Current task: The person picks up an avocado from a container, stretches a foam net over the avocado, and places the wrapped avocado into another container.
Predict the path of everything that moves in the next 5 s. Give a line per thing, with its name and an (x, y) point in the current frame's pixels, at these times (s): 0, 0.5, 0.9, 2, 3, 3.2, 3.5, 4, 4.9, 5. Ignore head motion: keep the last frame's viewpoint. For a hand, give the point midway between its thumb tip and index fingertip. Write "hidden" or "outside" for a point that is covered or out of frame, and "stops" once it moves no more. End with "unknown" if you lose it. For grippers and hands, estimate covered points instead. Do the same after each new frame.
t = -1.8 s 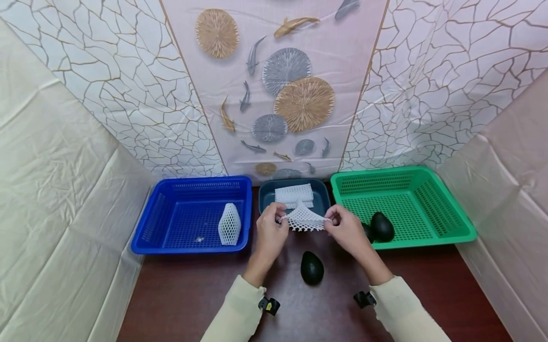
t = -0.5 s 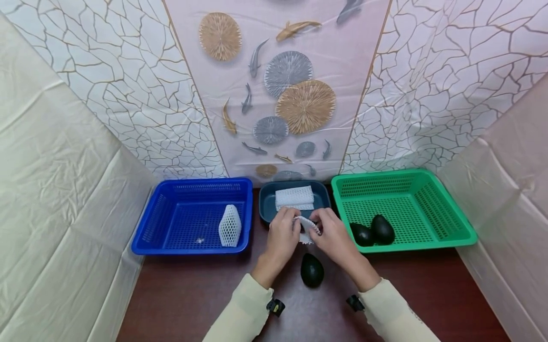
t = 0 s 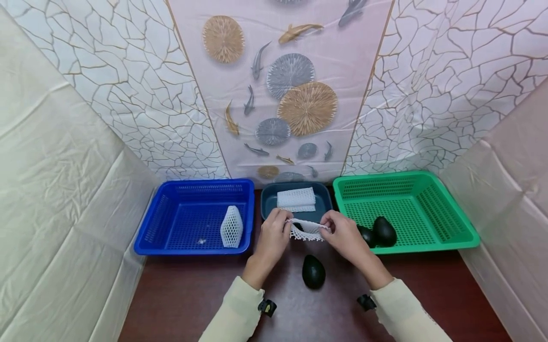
left hand: (297, 217) (293, 219) (304, 220) (297, 215) (305, 218) (308, 219) (303, 215) (300, 221) (297, 235) (297, 236)
right hand: (326, 226) (330, 222) (324, 220) (328, 223) (324, 220) (321, 220) (320, 220) (325, 223) (331, 236) (331, 237)

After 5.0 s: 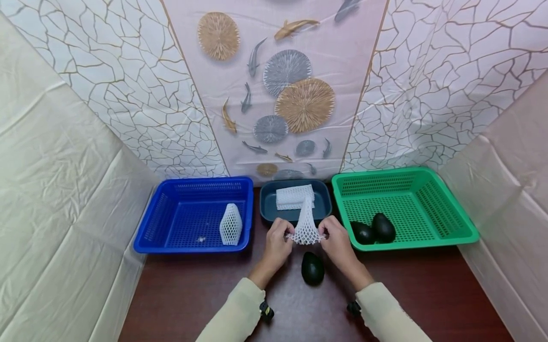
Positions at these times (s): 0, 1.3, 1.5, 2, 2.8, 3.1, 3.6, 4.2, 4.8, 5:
white foam net sleeve: (306, 225) (306, 231) (307, 233) (306, 238) (305, 240) stops
left hand: (296, 233) (297, 242) (298, 245) (297, 252) (297, 256) (297, 258) (301, 261) (303, 262) (307, 265) (306, 265)
right hand: (330, 234) (329, 243) (330, 245) (330, 249) (325, 251) (326, 254) (324, 259) (318, 265) stops

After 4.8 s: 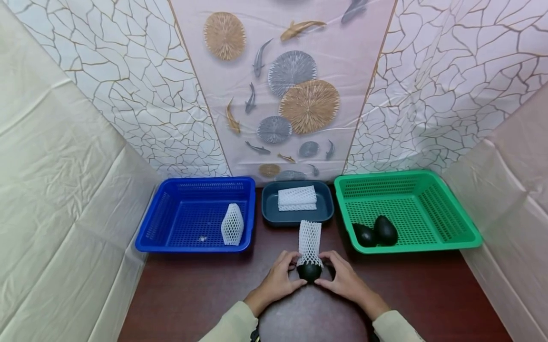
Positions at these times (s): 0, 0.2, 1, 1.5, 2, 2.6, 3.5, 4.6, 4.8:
dark green avocado: (309, 268) (308, 267) (306, 261) (305, 259) (305, 257) stops
left hand: (309, 267) (308, 267) (305, 265) (304, 264) (307, 257) stops
right hand: (321, 267) (321, 267) (320, 264) (320, 259) (317, 257) (320, 256) stops

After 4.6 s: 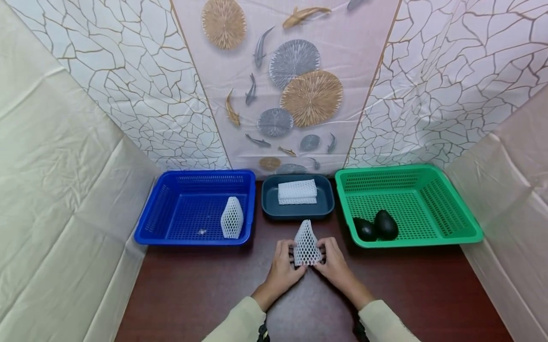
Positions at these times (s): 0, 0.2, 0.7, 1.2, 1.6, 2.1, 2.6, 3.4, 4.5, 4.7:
white foam net sleeve: (306, 245) (305, 245) (304, 242) (303, 243) (301, 243) (295, 235) (279, 221) (233, 206) (209, 205) (209, 208)
dark green avocado: (306, 249) (305, 249) (304, 245) (303, 244) (301, 244) (295, 235) (279, 221) (233, 206) (209, 206) (209, 209)
left hand: (306, 253) (307, 250) (308, 236) (308, 237) (306, 237) (300, 229) (284, 216) (239, 201) (214, 203) (214, 205)
right hand: (323, 253) (322, 253) (318, 257) (328, 250) (329, 247) (322, 242) (307, 238) (283, 236) (256, 241) (254, 242)

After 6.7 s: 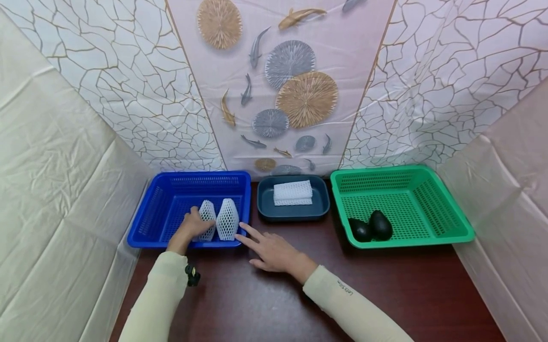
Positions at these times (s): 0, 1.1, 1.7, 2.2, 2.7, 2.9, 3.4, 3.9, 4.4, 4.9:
left hand: (210, 213) (218, 197) (241, 200) (262, 208) (280, 209) (285, 210) (288, 215) (289, 217) (285, 217) (285, 216)
right hand: (249, 248) (274, 242) (302, 232) (324, 226) (345, 216) (354, 212) (371, 206) (374, 205) (378, 211) (382, 215)

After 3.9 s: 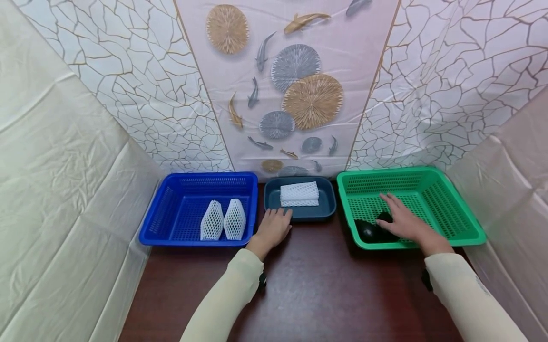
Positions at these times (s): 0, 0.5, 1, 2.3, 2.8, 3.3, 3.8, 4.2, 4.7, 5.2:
dark green avocado: (385, 225) (385, 225) (386, 226) (388, 222) (385, 215) (376, 212) (365, 213) (351, 219) (335, 233) (326, 246)
right hand: (380, 206) (385, 213) (389, 217) (392, 214) (387, 209) (376, 207) (363, 207) (350, 212) (334, 227) (326, 241)

